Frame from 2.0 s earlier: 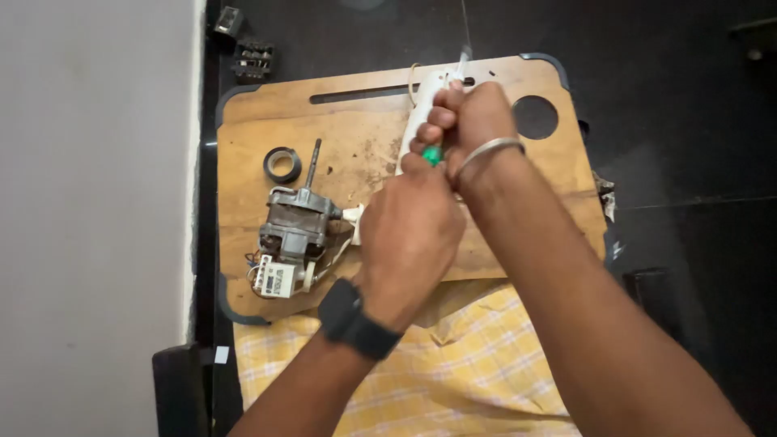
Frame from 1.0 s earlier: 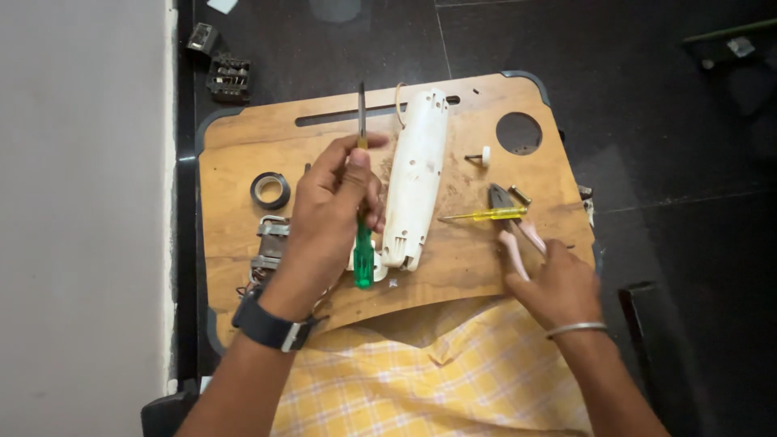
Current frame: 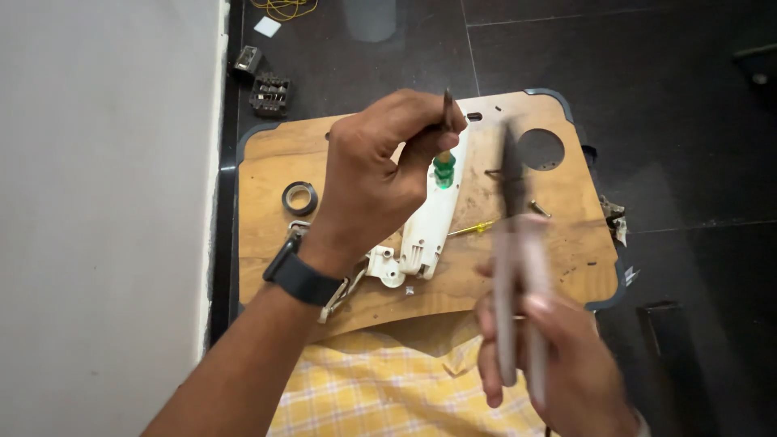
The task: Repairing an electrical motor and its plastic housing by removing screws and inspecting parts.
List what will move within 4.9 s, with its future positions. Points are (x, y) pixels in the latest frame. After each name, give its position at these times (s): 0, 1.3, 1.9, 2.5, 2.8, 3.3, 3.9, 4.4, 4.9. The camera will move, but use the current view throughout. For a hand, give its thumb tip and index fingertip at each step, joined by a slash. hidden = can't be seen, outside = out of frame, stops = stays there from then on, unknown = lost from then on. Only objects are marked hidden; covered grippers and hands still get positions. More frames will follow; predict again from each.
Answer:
green-handled screwdriver with yellow shaft: (446, 151) (415, 134) (409, 91) (377, 135) (371, 120) (350, 142) (325, 154) (340, 152) (343, 175)
pink-handled pliers: (518, 249) (515, 238) (479, 202) (559, 187) (527, 189) (474, 232) (414, 264) (460, 225) (482, 216)
left hand: (448, 130)/(461, 114) (409, 86)/(422, 81) (391, 76)/(412, 72) (362, 105)/(386, 103) (349, 109)/(371, 110) (315, 85)/(329, 82) (236, 82)/(255, 129) (275, 99)/(308, 152) (285, 105)/(295, 157)
right hand: (538, 301)/(481, 275) (541, 277)/(483, 257) (491, 225)/(464, 242) (547, 242)/(487, 206) (552, 225)/(485, 209) (485, 272)/(443, 250) (422, 303)/(405, 307) (466, 290)/(432, 235) (503, 277)/(452, 233)

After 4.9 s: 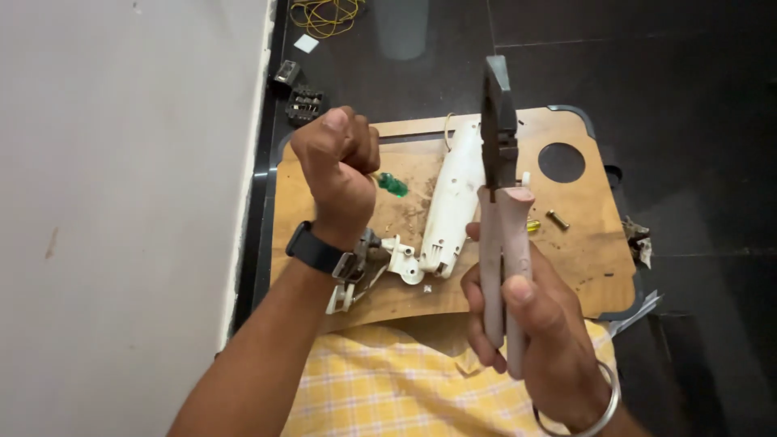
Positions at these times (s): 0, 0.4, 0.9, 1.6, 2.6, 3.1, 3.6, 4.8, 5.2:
green-handled screwdriver with yellow shaft: (378, 177) (340, 187) (373, 220) (416, 179) (459, 178) (434, 170) (430, 176) (430, 184) (440, 183)
pink-handled pliers: (504, 212) (528, 225) (520, 220) (483, 232) stops
left hand: (332, 113)/(335, 160) (193, 144)/(245, 186) (253, 203)/(289, 230) (398, 173)/(413, 160) (342, 144)/(352, 134) (365, 182)/(388, 161) (363, 187)/(390, 166) (388, 187)/(397, 170) (362, 185)/(364, 186)
right hand: (520, 275)/(474, 236) (513, 257)/(543, 259) (520, 249)/(550, 224) (441, 220)/(445, 214) (460, 192)/(464, 180) (466, 183)/(466, 169) (468, 187)/(463, 170) (457, 195)/(459, 181) (468, 193)/(470, 180)

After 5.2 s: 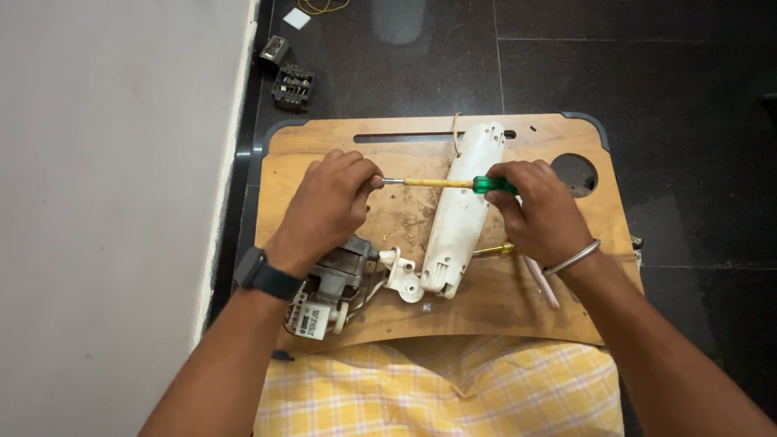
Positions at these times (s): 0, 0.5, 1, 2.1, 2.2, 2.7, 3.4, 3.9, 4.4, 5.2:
green-handled screwdriver with yellow shaft: (459, 183) (464, 189) (463, 189) (591, 127) (594, 123) (608, 128) (605, 175) (567, 229) (528, 265) (542, 292)
long white plastic motor housing: (464, 208) (464, 208) (464, 208) (479, 194) (478, 194) (454, 168) (441, 168) (442, 168) (450, 170) (459, 176)
left hand: (371, 182)/(373, 182) (371, 188)/(378, 192) (372, 193)/(377, 197) (494, 246)/(441, 189) (487, 243)/(445, 205) (465, 201)/(451, 181) (460, 199)/(439, 181) (459, 198)/(438, 180) (464, 199)/(443, 180) (469, 206)/(454, 183)
right hand: (489, 196)/(492, 181) (495, 201)/(496, 191) (497, 196)/(496, 187) (688, 99)/(670, 100) (691, 96)/(671, 97) (712, 131)/(672, 136) (713, 130)/(663, 146) (676, 216)/(645, 180) (569, 282)/(562, 274) (659, 330)/(615, 336)

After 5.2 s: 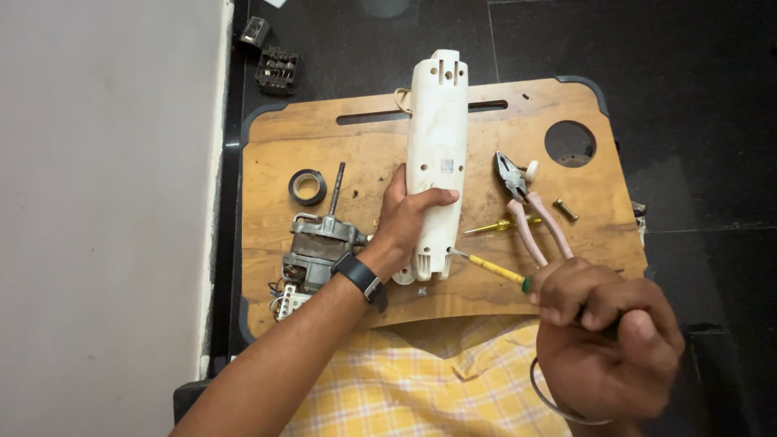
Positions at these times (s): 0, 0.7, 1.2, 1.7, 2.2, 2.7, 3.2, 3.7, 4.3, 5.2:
green-handled screwdriver with yellow shaft: (523, 282) (531, 276) (515, 270) (539, 231) (540, 233) (539, 233) (540, 228) (541, 228) stops
left hand: (451, 194)/(436, 170) (451, 192)/(434, 169) (452, 190)/(431, 168) (450, 186)/(419, 174) (458, 182)/(418, 172) (456, 179)/(421, 172) (457, 180)/(420, 170) (457, 178)/(423, 168) stops
right hand: (643, 317)/(599, 324) (657, 302)/(608, 318) (598, 311)/(579, 309) (583, 233)/(571, 248) (552, 240)/(560, 247) (552, 247)/(546, 222) (564, 240)/(582, 241) (614, 194)/(601, 212) (602, 224)/(600, 225) (604, 228)/(604, 239)

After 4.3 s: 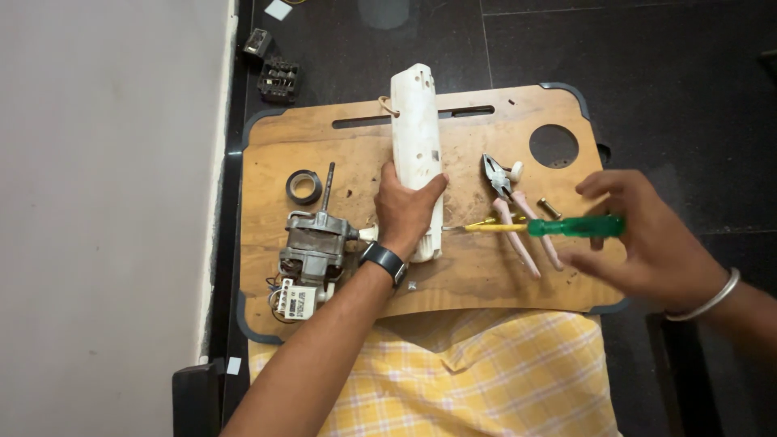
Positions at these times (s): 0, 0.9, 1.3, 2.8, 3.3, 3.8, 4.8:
green-handled screwdriver with yellow shaft: (529, 227) (529, 229) (532, 228) (575, 283) (532, 263) (504, 265) (487, 254)
right hand: (578, 221)/(578, 221) (582, 226)/(585, 237) (589, 215)/(584, 238) (684, 336)/(704, 324) (600, 308)/(648, 290) (549, 325)/(571, 292) (527, 293)/(588, 248)

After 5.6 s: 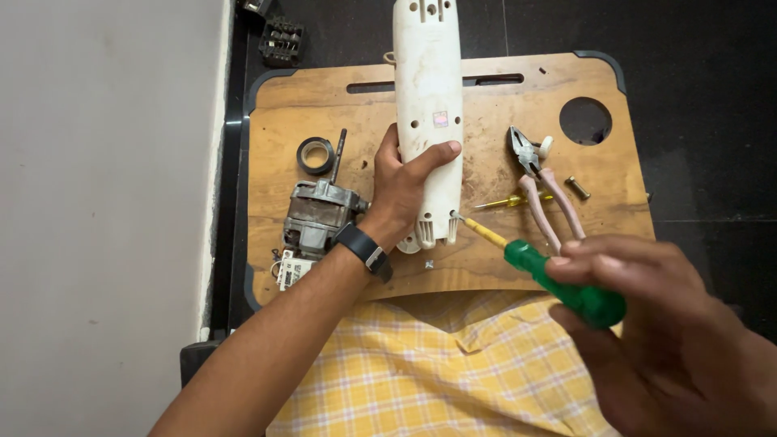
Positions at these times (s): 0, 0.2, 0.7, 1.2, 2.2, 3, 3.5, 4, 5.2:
green-handled screwdriver with yellow shaft: (512, 250) (547, 287) (518, 257) (473, 246) (506, 220) (517, 208) (516, 195) (500, 179) (461, 154)
long white plastic motor housing: (430, 120) (429, 120) (428, 121) (427, 121) (410, 118) (415, 117) (434, 140) (434, 140) (425, 127)
left hand: (454, 148)/(432, 131) (453, 147)/(433, 130) (453, 148)/(432, 132) (454, 148)/(431, 130) (449, 142)/(414, 130) (453, 139)/(415, 129) (482, 194)/(496, 155) (497, 192)/(512, 163) (457, 177)/(449, 162)
right hand: (551, 323)/(586, 257) (579, 342)/(614, 291) (589, 309)/(628, 278) (505, 291)/(521, 252) (521, 209)/(521, 233) (511, 214)/(508, 192) (546, 203)/(500, 186) (540, 149)/(576, 168) (498, 131)/(542, 121)

